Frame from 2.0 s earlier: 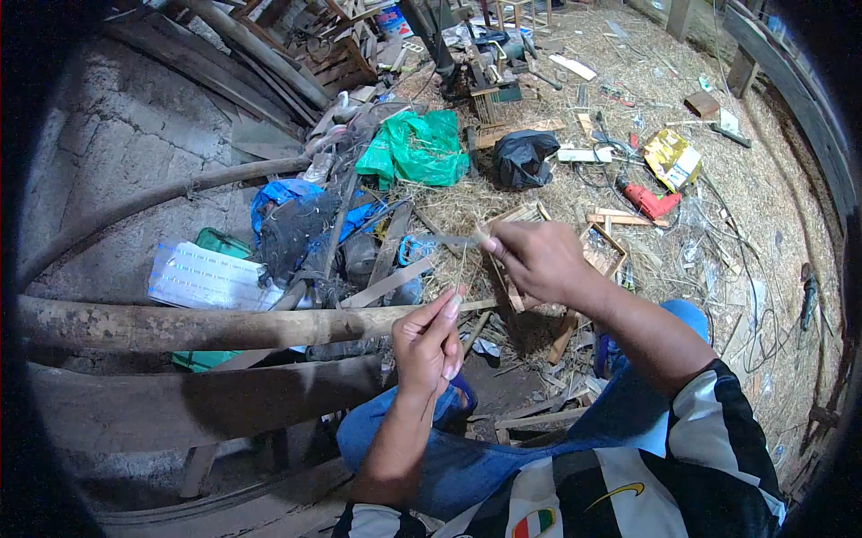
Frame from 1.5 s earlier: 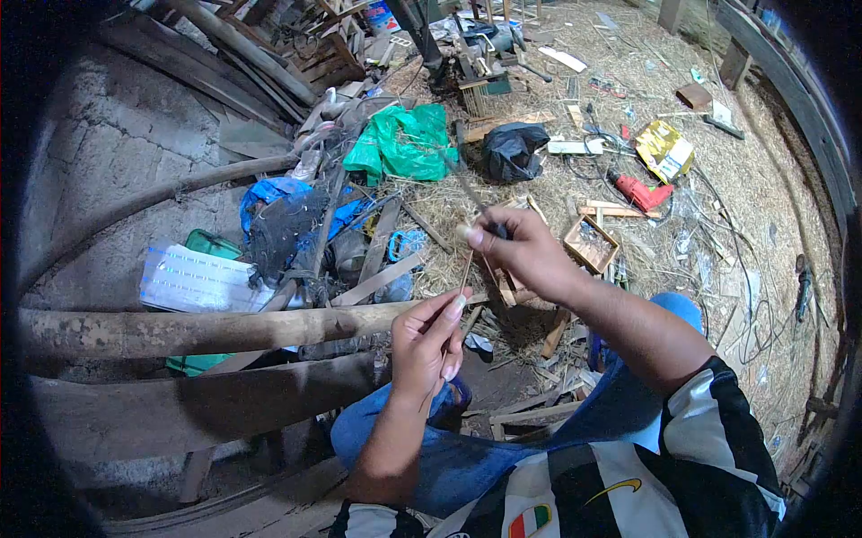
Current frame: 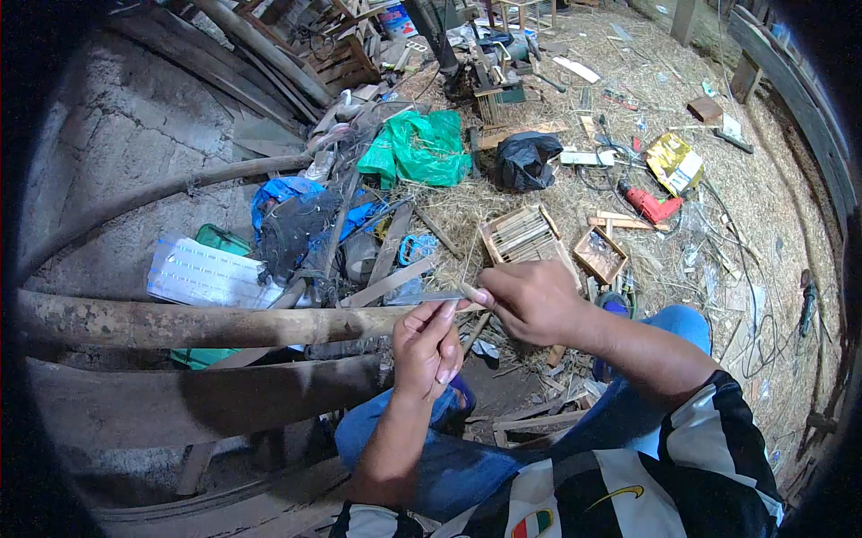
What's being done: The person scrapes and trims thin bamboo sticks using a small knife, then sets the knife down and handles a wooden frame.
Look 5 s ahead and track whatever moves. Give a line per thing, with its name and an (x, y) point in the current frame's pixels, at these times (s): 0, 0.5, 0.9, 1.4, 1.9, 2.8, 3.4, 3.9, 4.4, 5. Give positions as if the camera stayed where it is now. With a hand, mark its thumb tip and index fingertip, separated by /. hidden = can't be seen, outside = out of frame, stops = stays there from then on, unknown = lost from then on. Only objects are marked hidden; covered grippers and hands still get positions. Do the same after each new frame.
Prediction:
small knife: (451, 296) (463, 255) (484, 209) (469, 254) (457, 286) (475, 289) (501, 208) (522, 214) (452, 301) (463, 262)
thin bamboo stick: (450, 320) (450, 322) (454, 322) (458, 318) (455, 316) (426, 306) (438, 322) (461, 320) (449, 323) (451, 321)
left hand: (445, 305)/(465, 300) (445, 306)/(468, 300) (454, 307)/(474, 302) (461, 306)/(474, 295) (455, 311)/(459, 291) (413, 290)/(412, 285) (432, 325)/(445, 295) (467, 314)/(470, 304) (451, 310)/(452, 297) (457, 312)/(455, 296)
right hand: (483, 291)/(500, 284) (489, 260)/(507, 263) (495, 229)/(501, 242) (496, 255)/(506, 259) (480, 288)/(499, 285) (459, 315)/(467, 327) (492, 235)/(500, 251) (505, 218)/(510, 202) (480, 305)/(489, 295) (487, 270)/(500, 264)

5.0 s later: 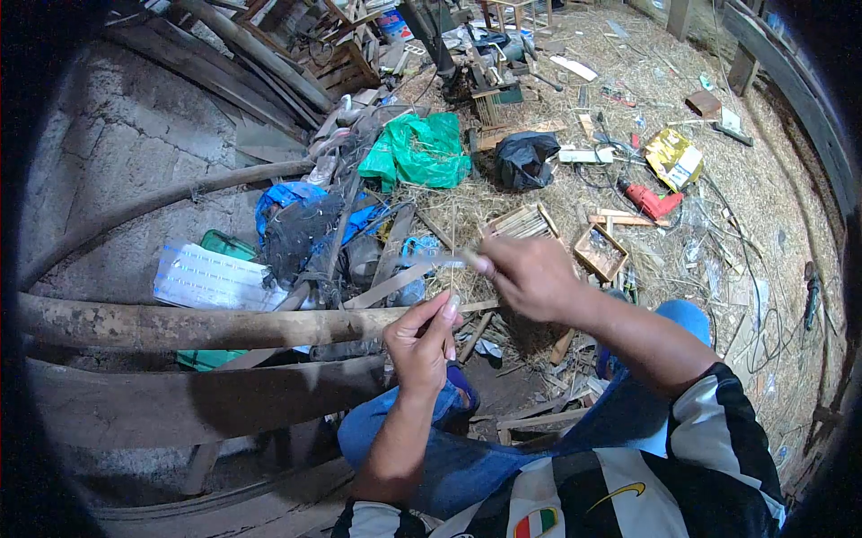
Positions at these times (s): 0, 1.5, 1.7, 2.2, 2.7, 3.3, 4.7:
small knife: (455, 260) (497, 196) (474, 234) (448, 291) (452, 273) (459, 261) (457, 267)
thin bamboo stick: (446, 317) (472, 314) (472, 345) (452, 344) (446, 341) stops
left hand: (451, 309)/(449, 294) (471, 316)/(472, 304) (471, 298)/(481, 292) (454, 301)/(464, 290) (448, 299)/(462, 296) (442, 297)/(454, 294) (450, 305)/(451, 298)
right hand: (479, 267)/(492, 261) (483, 232)/(492, 243) (463, 264)/(479, 281) (474, 294)/(489, 281) (480, 276)/(492, 267) (481, 266)/(497, 264) (481, 271)/(499, 265)

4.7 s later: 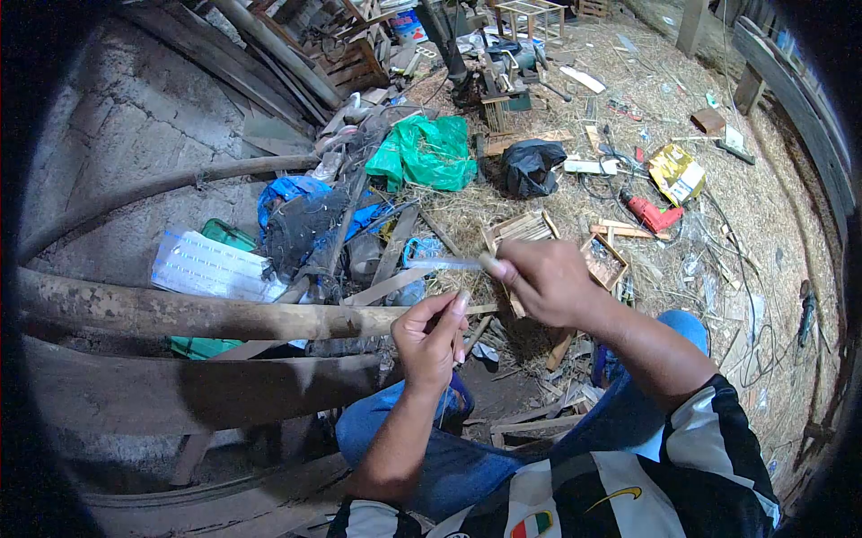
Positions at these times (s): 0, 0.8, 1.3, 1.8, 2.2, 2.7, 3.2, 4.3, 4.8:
small knife: (470, 265) (484, 239) (499, 215) (534, 190) (548, 173) (569, 170) (498, 245) (457, 279) (456, 285)
thin bamboo stick: (453, 331) (449, 330) (472, 323) (489, 310) (495, 309) (471, 312) (387, 286) (457, 296) (450, 299)
left hand: (460, 302)/(461, 295) (453, 300)/(462, 295) (477, 307)/(482, 305) (488, 320)/(491, 311) (489, 324)/(493, 312) (475, 312)/(477, 304) (385, 289)/(386, 278) (454, 303)/(468, 292) (449, 299)/(459, 289)
right hand: (494, 269)/(511, 265) (497, 252)/(513, 248) (485, 245)/(493, 256) (517, 211)/(523, 225) (527, 199)/(534, 214) (543, 184)/(549, 204) (486, 269)/(496, 288) (485, 291)/(487, 276) (489, 292)/(487, 278)

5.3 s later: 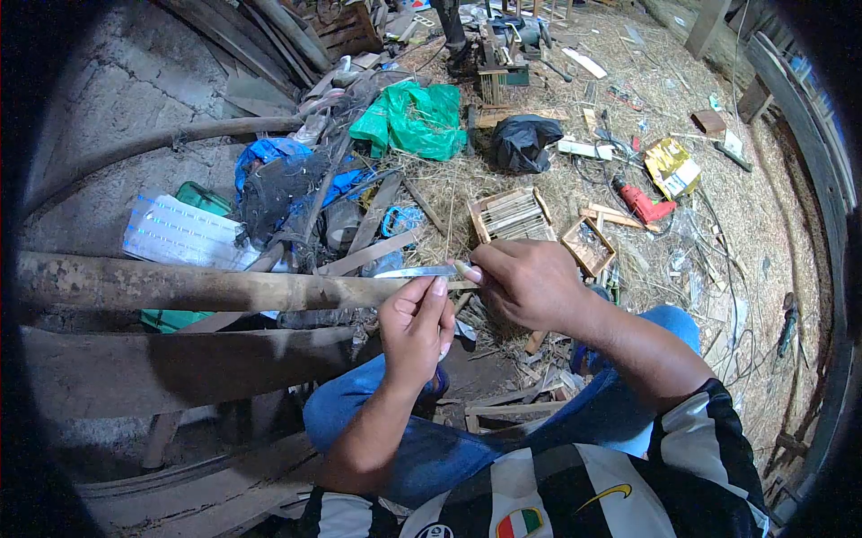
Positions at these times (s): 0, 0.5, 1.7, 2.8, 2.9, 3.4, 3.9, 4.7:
small knife: (446, 270) (446, 277) (468, 235) (451, 267) (467, 232) (451, 257) (451, 267) (482, 199)
left hand: (442, 283)/(454, 271) (442, 288)/(452, 276) (451, 294)/(459, 274) (447, 287)/(452, 268) (449, 291)/(456, 272) (450, 290)/(454, 272) (450, 286)/(454, 269) (457, 293)/(462, 273)
right hand: (475, 278)/(491, 268) (479, 282)/(493, 272) (491, 242)/(500, 240) (482, 271)/(495, 262) (494, 244)/(506, 239) (482, 264)/(495, 258) (479, 274)/(491, 263) (500, 211)/(501, 211)

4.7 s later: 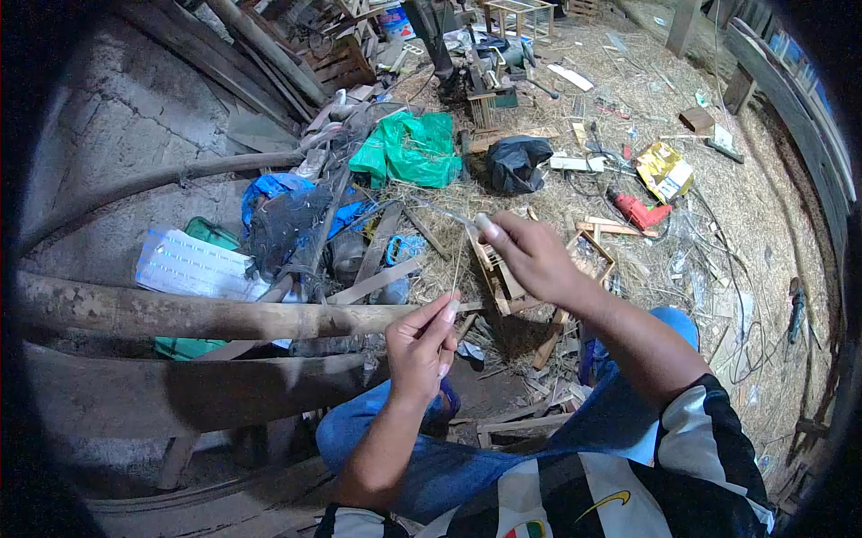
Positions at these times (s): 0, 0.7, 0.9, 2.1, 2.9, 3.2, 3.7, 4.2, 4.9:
small knife: (469, 223) (454, 236) (458, 249) (463, 237) (451, 263) (454, 244) (468, 230) (453, 236) (459, 247)
thin bamboo stick: (453, 296) (439, 293) (435, 292) (453, 297) (447, 289) (446, 289) (452, 292) (455, 288) (447, 290)
left hand: (451, 312)/(456, 293) (439, 306)/(442, 290) (434, 306)/(437, 287) (448, 314)/(448, 287) (440, 300)/(449, 280) (438, 303)/(449, 282) (444, 309)/(456, 289) (455, 301)/(462, 284) (445, 302)/(450, 280)
right hand: (485, 233)/(487, 233) (485, 265)/(461, 235) (475, 257)/(470, 233) (479, 244)/(481, 238) (475, 272)/(487, 268) (477, 260)/(482, 255) (483, 238)/(495, 239) (471, 241)/(459, 238) (479, 255)/(491, 254)

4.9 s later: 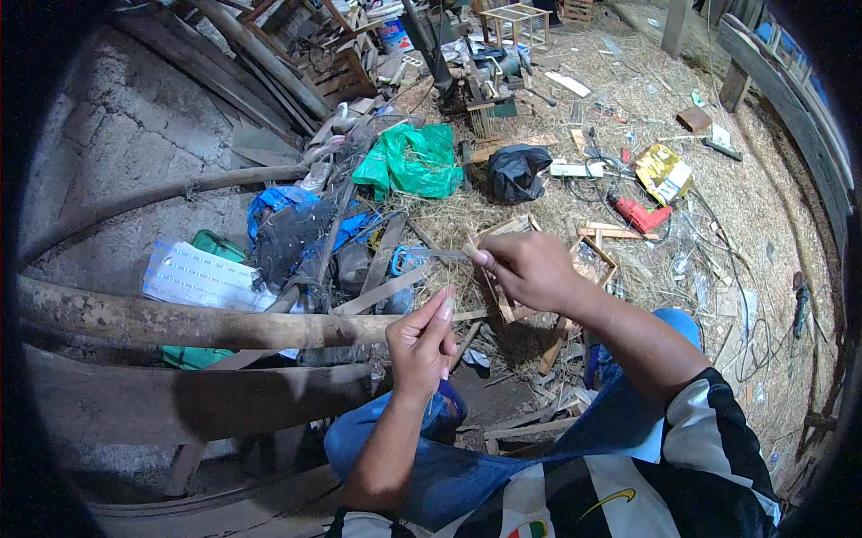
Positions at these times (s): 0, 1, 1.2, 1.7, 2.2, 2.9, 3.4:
small knife: (459, 254) (532, 175) (540, 168) (559, 173) (558, 180) (541, 207) (541, 286)
thin bamboo stick: (448, 296) (474, 310) (470, 312) (413, 318) (407, 316) (501, 319) (514, 311)
left hand: (447, 308)/(452, 287) (472, 320)/(479, 317) (466, 322)/(472, 321) (407, 317)/(418, 324) (400, 325)/(402, 318) (505, 324)/(500, 321) (525, 311)/(524, 318)
right hand: (478, 262)/(490, 261) (511, 203)/(519, 220) (519, 193)/(528, 213) (533, 198)/(545, 213) (534, 204)/(543, 222) (532, 221)/(536, 235) (548, 294)/(560, 297)

